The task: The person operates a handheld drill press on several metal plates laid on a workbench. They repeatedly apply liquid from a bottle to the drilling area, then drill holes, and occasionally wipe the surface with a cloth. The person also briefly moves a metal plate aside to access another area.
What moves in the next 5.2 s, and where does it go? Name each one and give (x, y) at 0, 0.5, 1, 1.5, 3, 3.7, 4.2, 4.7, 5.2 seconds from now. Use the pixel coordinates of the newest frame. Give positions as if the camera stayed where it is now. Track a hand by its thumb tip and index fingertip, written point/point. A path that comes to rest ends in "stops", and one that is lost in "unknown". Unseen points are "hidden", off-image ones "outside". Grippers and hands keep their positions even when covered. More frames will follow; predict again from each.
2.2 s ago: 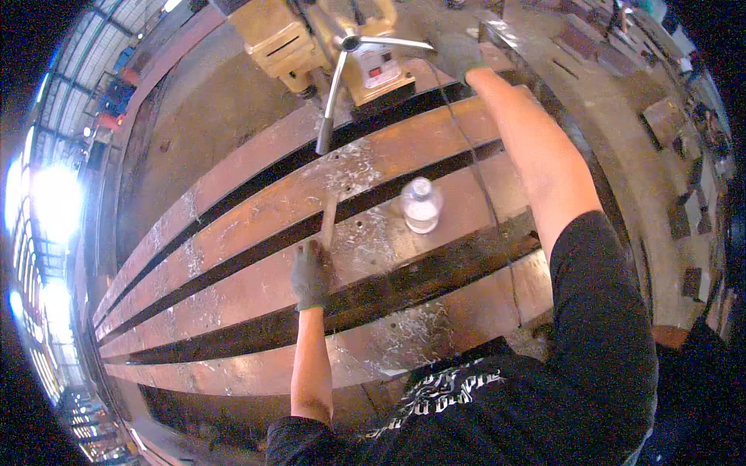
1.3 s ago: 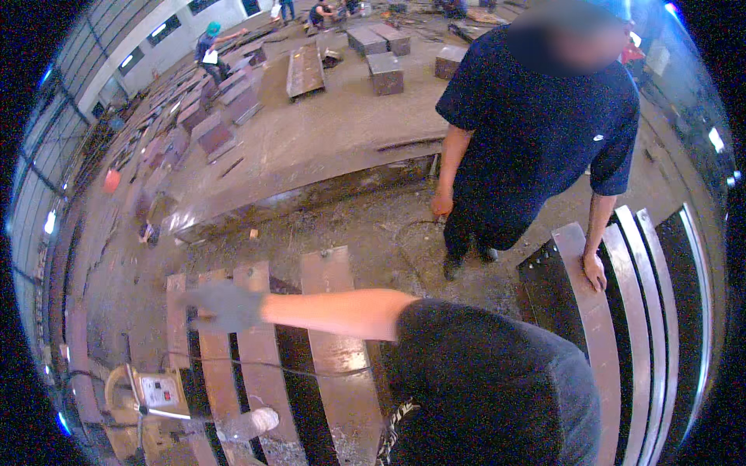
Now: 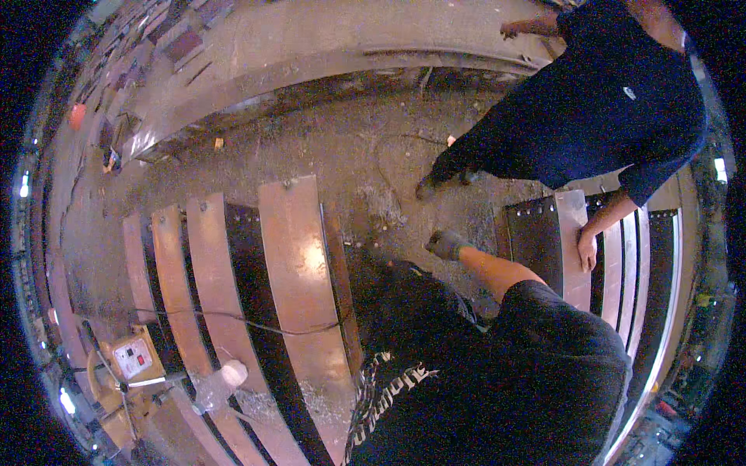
yellow magnetic drill press: (128, 384) (128, 384) (128, 384) (130, 373) (96, 336) (124, 375) (153, 386) (134, 380) (147, 391)
left hand: (159, 422)/(152, 421) (152, 418)/(142, 417) (128, 421)/(121, 425) (126, 431)/(121, 437) (495, 309)/(495, 312) (441, 343)/(441, 349) (445, 275)/(451, 283) (395, 231)/(407, 234) (429, 141)/(437, 145)
right hand: (426, 247)/(436, 248) (430, 253)/(440, 253) (370, 191)/(367, 175) (97, 340)/(79, 334) (90, 304)/(82, 295) (126, 325)/(118, 317) (161, 355)/(155, 342) (142, 346)/(137, 330) (158, 357)/(151, 348)

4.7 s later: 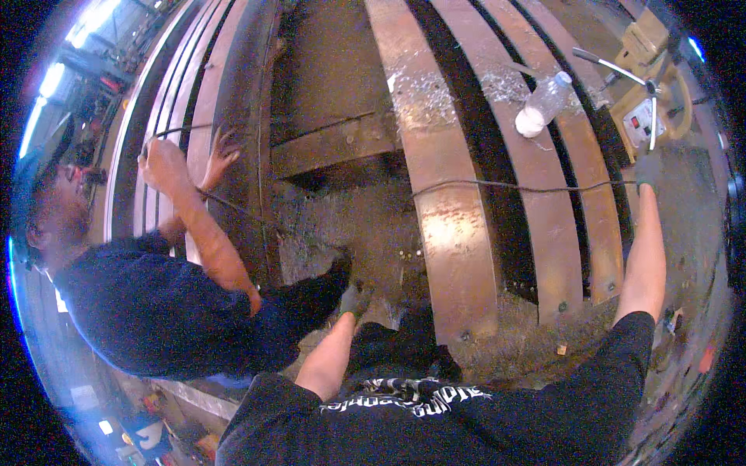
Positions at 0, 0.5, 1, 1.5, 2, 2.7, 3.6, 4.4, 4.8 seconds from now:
yellow magnetic drill press: (647, 96) (630, 83) (614, 69) (621, 70) (614, 71) (614, 45) (611, 54) (625, 53) (635, 82)
black power cable: (513, 186) (513, 186) (513, 186) (510, 183) (582, 311) (423, 293) stops
left hand: (370, 287)/(358, 282) (338, 376)/(330, 370) (343, 395)/(336, 390) (407, 189)/(393, 175) (494, 358)/(477, 354) (590, 359)/(589, 356) (472, 406)/(469, 407) (395, 418)/(379, 418) (357, 426)/(338, 419)
right hand: (642, 139)/(647, 155) (623, 124)/(630, 134) (603, 113)/(610, 119) (603, 122)/(610, 127) (595, 118)/(601, 124) (588, 94)/(596, 91) (582, 113)/(585, 108) (603, 100)/(612, 103) (622, 132)/(625, 131)

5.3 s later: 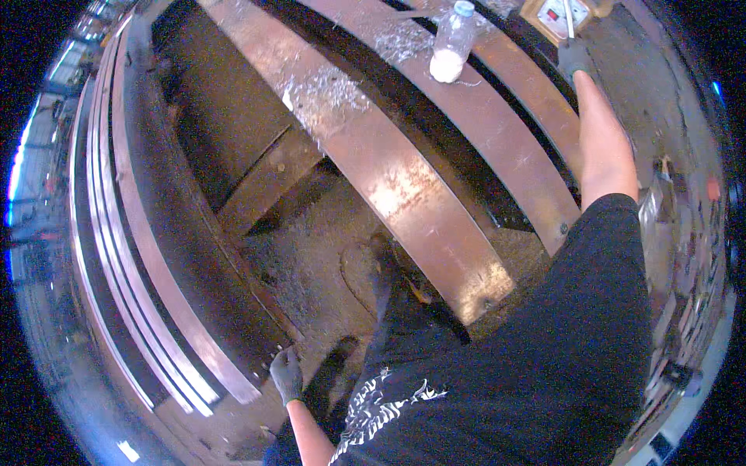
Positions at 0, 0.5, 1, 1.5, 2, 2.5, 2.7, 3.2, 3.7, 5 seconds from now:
yellow magnetic drill press: (564, 12) (565, 10) outside hidden hidden hidden hidden (635, 24) (613, 27) (625, 46)
left hand: (290, 349)/(293, 352) (208, 299)/(203, 290) unknown
right hand: (557, 41)/(567, 41) (562, 50)/(568, 56) (645, 51)/(651, 53) unknown

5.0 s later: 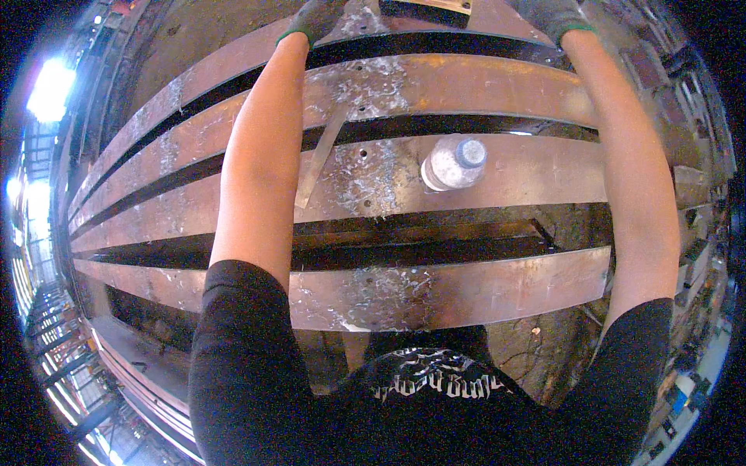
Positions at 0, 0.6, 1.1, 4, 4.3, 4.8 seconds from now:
yellow magnetic drill press: (425, 7) outside outside stops
plastic bottle of white coolant: (453, 163) (453, 163) (453, 163) (453, 163) (453, 163) (383, 123)
left hand: (338, 1)/outside (467, 7)/outside outside outside outside outside
right hand: outside outside outside (569, 66)/(576, 39) (435, 196)/(449, 144) (375, 129)/(374, 136)

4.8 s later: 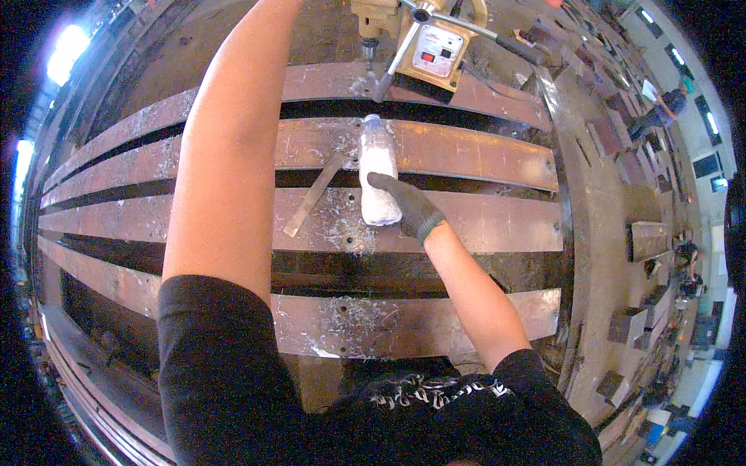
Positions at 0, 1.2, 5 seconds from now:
yellow magnetic drill press: (420, 37) (417, 27) (389, 21)
plastic bottle of white coolant: (378, 172) (368, 156) (344, 145)
right hand: (371, 175)/(366, 183) (362, 157)/(355, 165) (329, 127)/(331, 130)

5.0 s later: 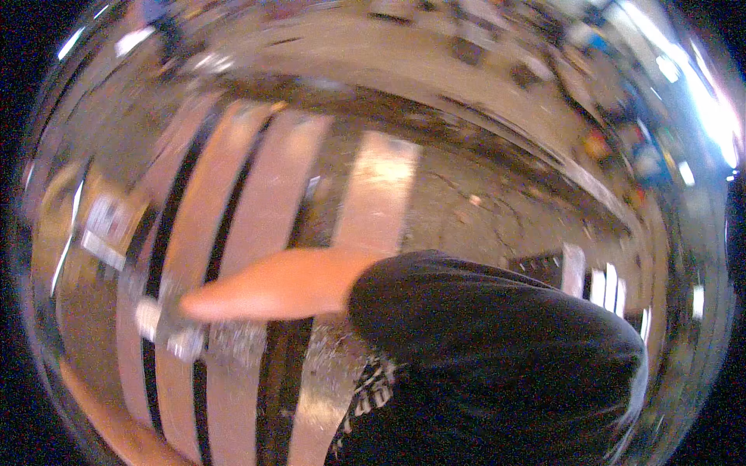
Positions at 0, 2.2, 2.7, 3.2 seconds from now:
yellow magnetic drill press: (91, 233) hidden hidden (93, 217)
plastic bottle of white coolant: (167, 329) (168, 306) (173, 306) (180, 299)
right hand: (150, 337)/(157, 331) (149, 314)/(154, 308) (153, 318)/(159, 313) (171, 316)/(180, 312)

